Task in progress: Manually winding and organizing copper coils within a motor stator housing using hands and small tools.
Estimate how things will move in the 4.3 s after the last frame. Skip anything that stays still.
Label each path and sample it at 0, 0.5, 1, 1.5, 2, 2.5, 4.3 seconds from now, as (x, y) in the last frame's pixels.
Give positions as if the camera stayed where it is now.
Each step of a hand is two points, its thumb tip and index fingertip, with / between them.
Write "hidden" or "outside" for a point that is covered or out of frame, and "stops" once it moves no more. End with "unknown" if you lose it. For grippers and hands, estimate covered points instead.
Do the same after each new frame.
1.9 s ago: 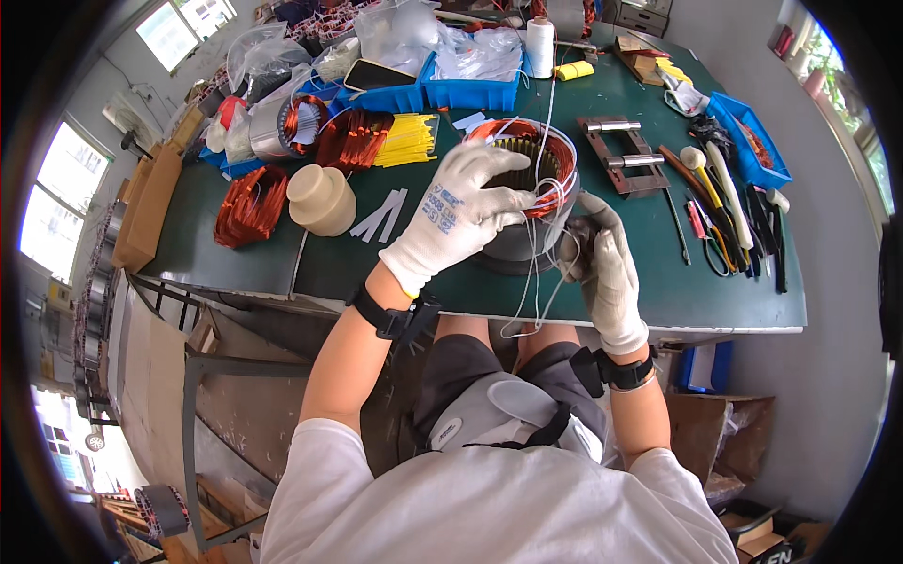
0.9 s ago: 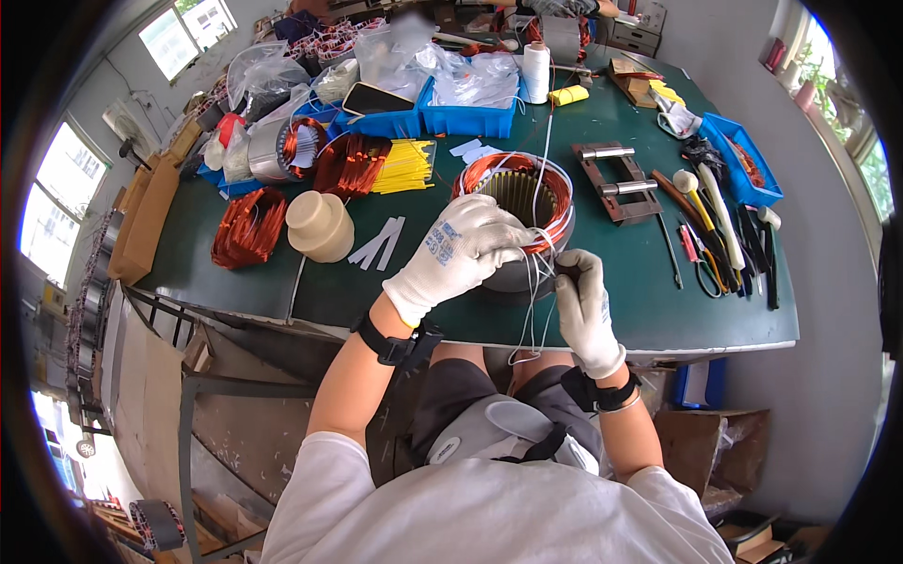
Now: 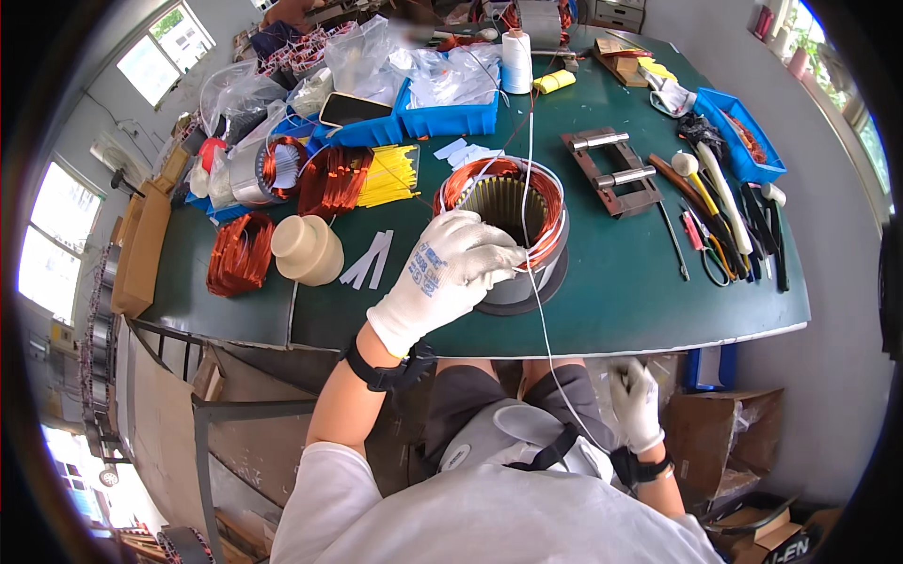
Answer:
white lacing cord: (547, 345) (492, 337) (528, 359) (560, 331) (525, 324) (521, 321) (509, 308)
left hand: (507, 276)/(517, 267) (510, 275)/(516, 274) (510, 279)/(506, 248) (511, 274)/(503, 253) (507, 273)/(498, 253) (478, 265)/(503, 253) (501, 269)/(416, 180)
right hand: (614, 384)/(617, 376) (596, 269)/(566, 288) (528, 321)/(512, 326) (551, 258)/(535, 239) (540, 260)/(530, 241) (543, 243)/(558, 233) (457, 166)/(448, 167)

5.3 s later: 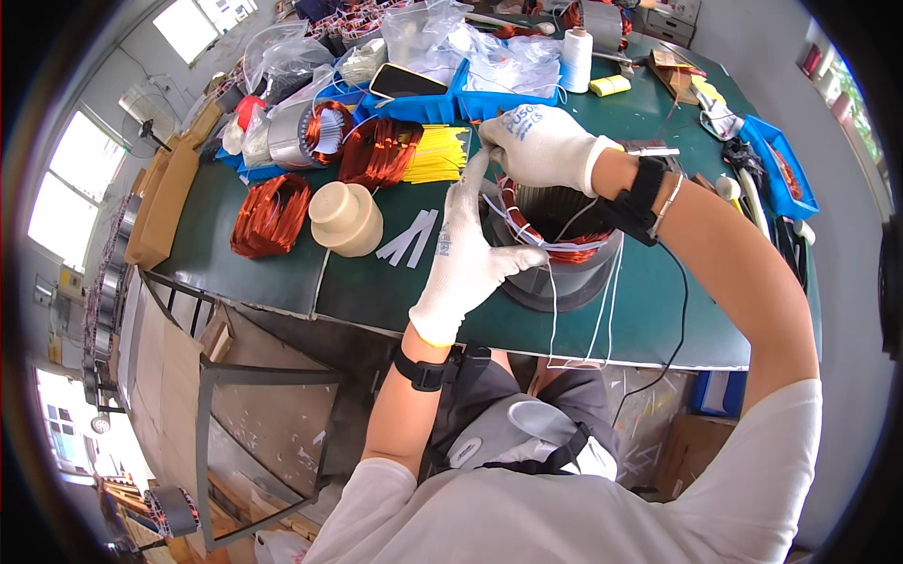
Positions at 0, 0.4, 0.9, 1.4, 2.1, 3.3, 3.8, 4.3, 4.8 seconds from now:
motor stator with copper windings: (556, 226) (554, 226) (556, 216) (561, 218) (563, 214) (560, 198) (542, 192) (548, 195) (558, 209)
white lacing cord: (555, 310) (554, 311) (561, 318) (562, 317) (563, 309) (554, 270) (556, 280) (557, 290) (559, 299)
left hand: (537, 263)/(484, 156) (542, 258)/(472, 156) (558, 263)/(470, 173) (562, 254)/(522, 184) (533, 263)/(544, 251) (568, 281)/(527, 157) (574, 276)/(526, 157) (571, 281)/(524, 150) (560, 273)/(520, 154)
right hand: (501, 155)/(495, 147) (518, 153)/(516, 144) (579, 260)/(581, 248) (604, 272)/(597, 252) (595, 243)/(602, 248) (609, 338)/(591, 311) (615, 356)/(601, 352) (619, 318)/(593, 300) (583, 279)/(575, 238)

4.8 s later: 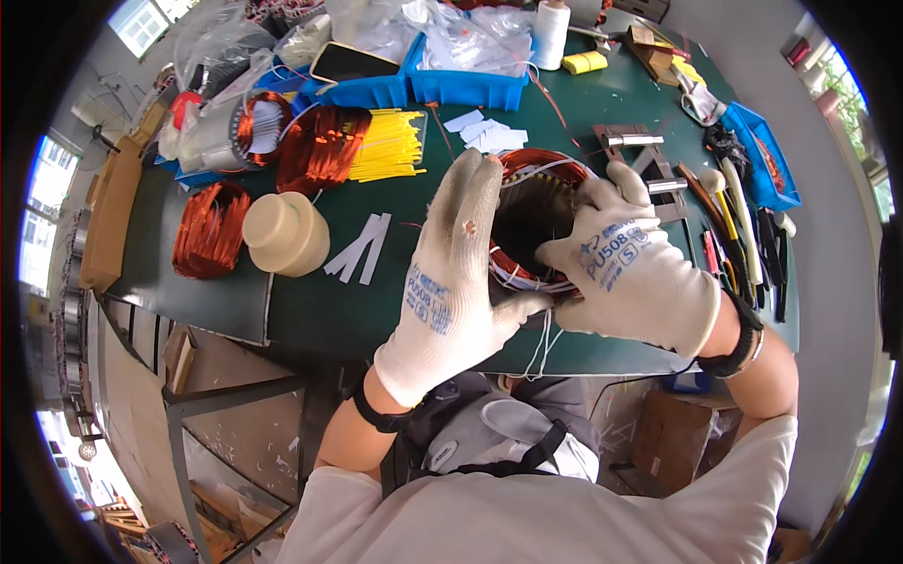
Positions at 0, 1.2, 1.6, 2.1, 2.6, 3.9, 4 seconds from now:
motor stator with copper windings: (539, 226) (550, 238) (549, 236) (550, 243) (546, 232) (555, 238) (556, 239)
white lacing cord: (543, 345) (644, 308) (593, 346) (570, 344) (559, 350) (582, 326) (572, 322)
left hand: (540, 301)/(496, 166) (538, 290)/(556, 251) (537, 294)/(563, 260) (538, 294)/(553, 264) (541, 298)/(567, 269) (541, 297)/(560, 267) (545, 302)/(554, 263)
right hand: (567, 305)/(556, 253) (761, 376)/(767, 359) (720, 488)/(720, 481) (603, 291)/(603, 257) (610, 239)/(603, 252) (591, 366)/(564, 368) (582, 364)/(556, 366)

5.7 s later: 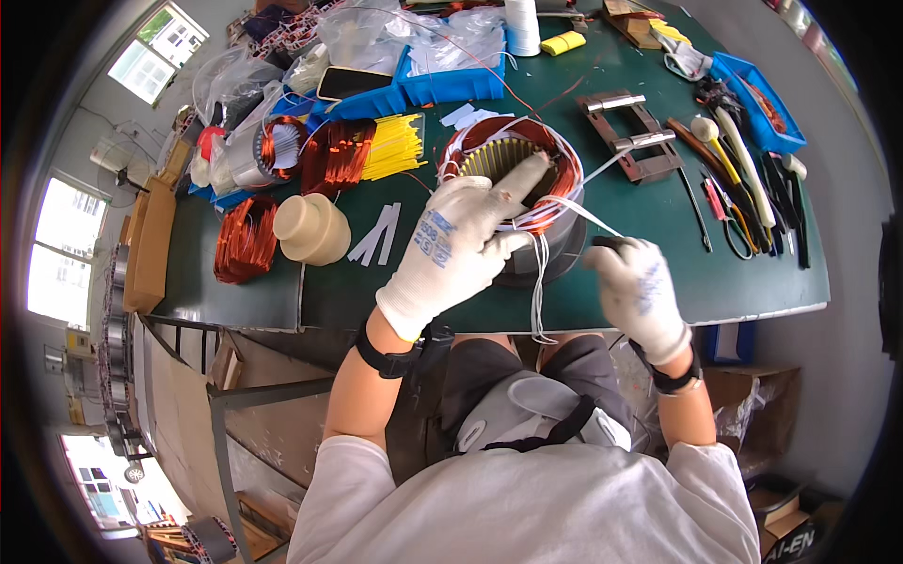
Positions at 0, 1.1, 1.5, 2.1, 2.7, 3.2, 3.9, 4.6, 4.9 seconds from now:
white lacing cord: (542, 275) (551, 273) (570, 313) (540, 341) (577, 286) (576, 287) (570, 291) (550, 297) (539, 263)
left hand: (523, 241)/(533, 161) (509, 243)/(523, 224) (512, 243)/(527, 228) (534, 244)/(533, 211) (528, 245)/(524, 210) (527, 243)/(524, 209) (523, 239)/(525, 209) (523, 230)/(420, 185) (526, 238)/(522, 210)
right hand: (606, 271)/(595, 262) (565, 325)/(560, 294) (599, 230)/(560, 239) (572, 288)/(565, 287) (567, 168)/(567, 169) (546, 217)/(558, 179) (588, 271)/(572, 238) (562, 250)/(525, 206) (624, 259)/(612, 234)

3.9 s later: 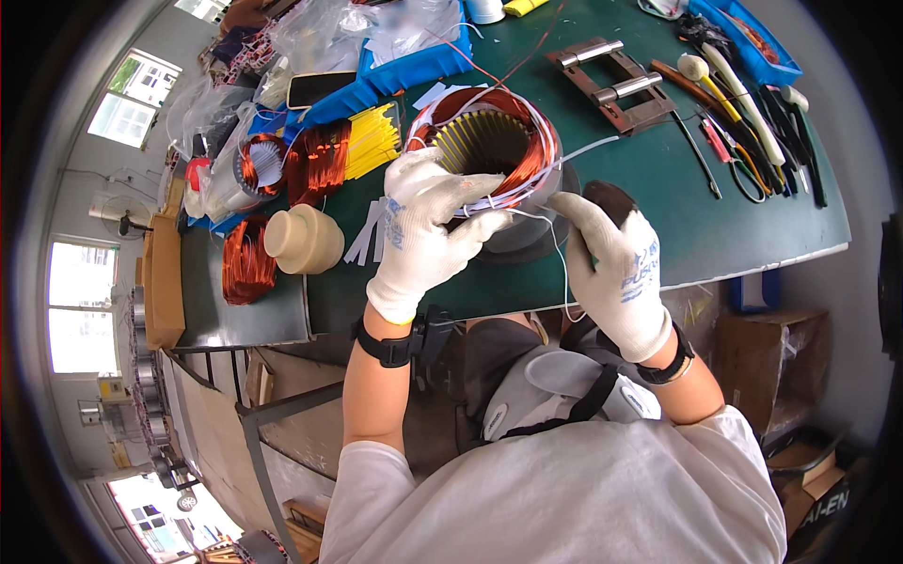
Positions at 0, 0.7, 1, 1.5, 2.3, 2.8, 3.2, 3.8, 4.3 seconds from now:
white lacing cord: (563, 265) (539, 276) (512, 244) (561, 247) (611, 249) (565, 294) (544, 284) (532, 244) (534, 236)
left hand: (504, 215)/(499, 184) (503, 205)/(375, 183) (508, 214)/(493, 187) (496, 217)/(509, 209) (504, 217)/(486, 175) (500, 217)/(495, 182) (496, 222)/(509, 209) (492, 223)/(508, 214) (487, 224)/(505, 215)
right hand: (584, 239)/(557, 206) (551, 220)/(506, 179) (607, 226)/(589, 199) (580, 239)/(568, 199) (731, 318)/(725, 304) (699, 342)/(699, 341) (528, 208)/(523, 182) (530, 282)/(523, 268) (565, 275)/(534, 289)

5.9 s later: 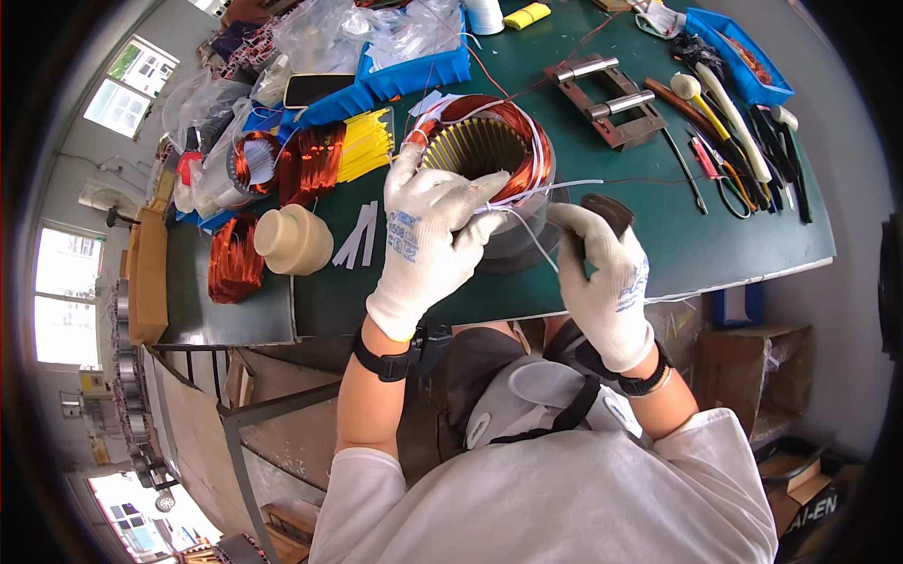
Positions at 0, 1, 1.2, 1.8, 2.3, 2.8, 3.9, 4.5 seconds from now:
white lacing cord: (540, 247) (514, 276) (510, 278) (514, 258) (574, 249) (604, 290) (525, 268) (528, 266)
left hand: (503, 216)/(502, 182) (493, 213)/(410, 131) (493, 212)/(391, 143) (494, 218)/(489, 162) (488, 219)/(495, 201) (485, 221)/(496, 209) (482, 227)/(512, 211) (480, 225)/(507, 209)
right hand: (576, 242)/(556, 217) (533, 242)/(512, 225) (528, 212)/(500, 194) (607, 249)/(595, 215) (705, 314)/(695, 287) (683, 386)/(681, 387) (538, 122)/(517, 95) (528, 119)/(523, 109)

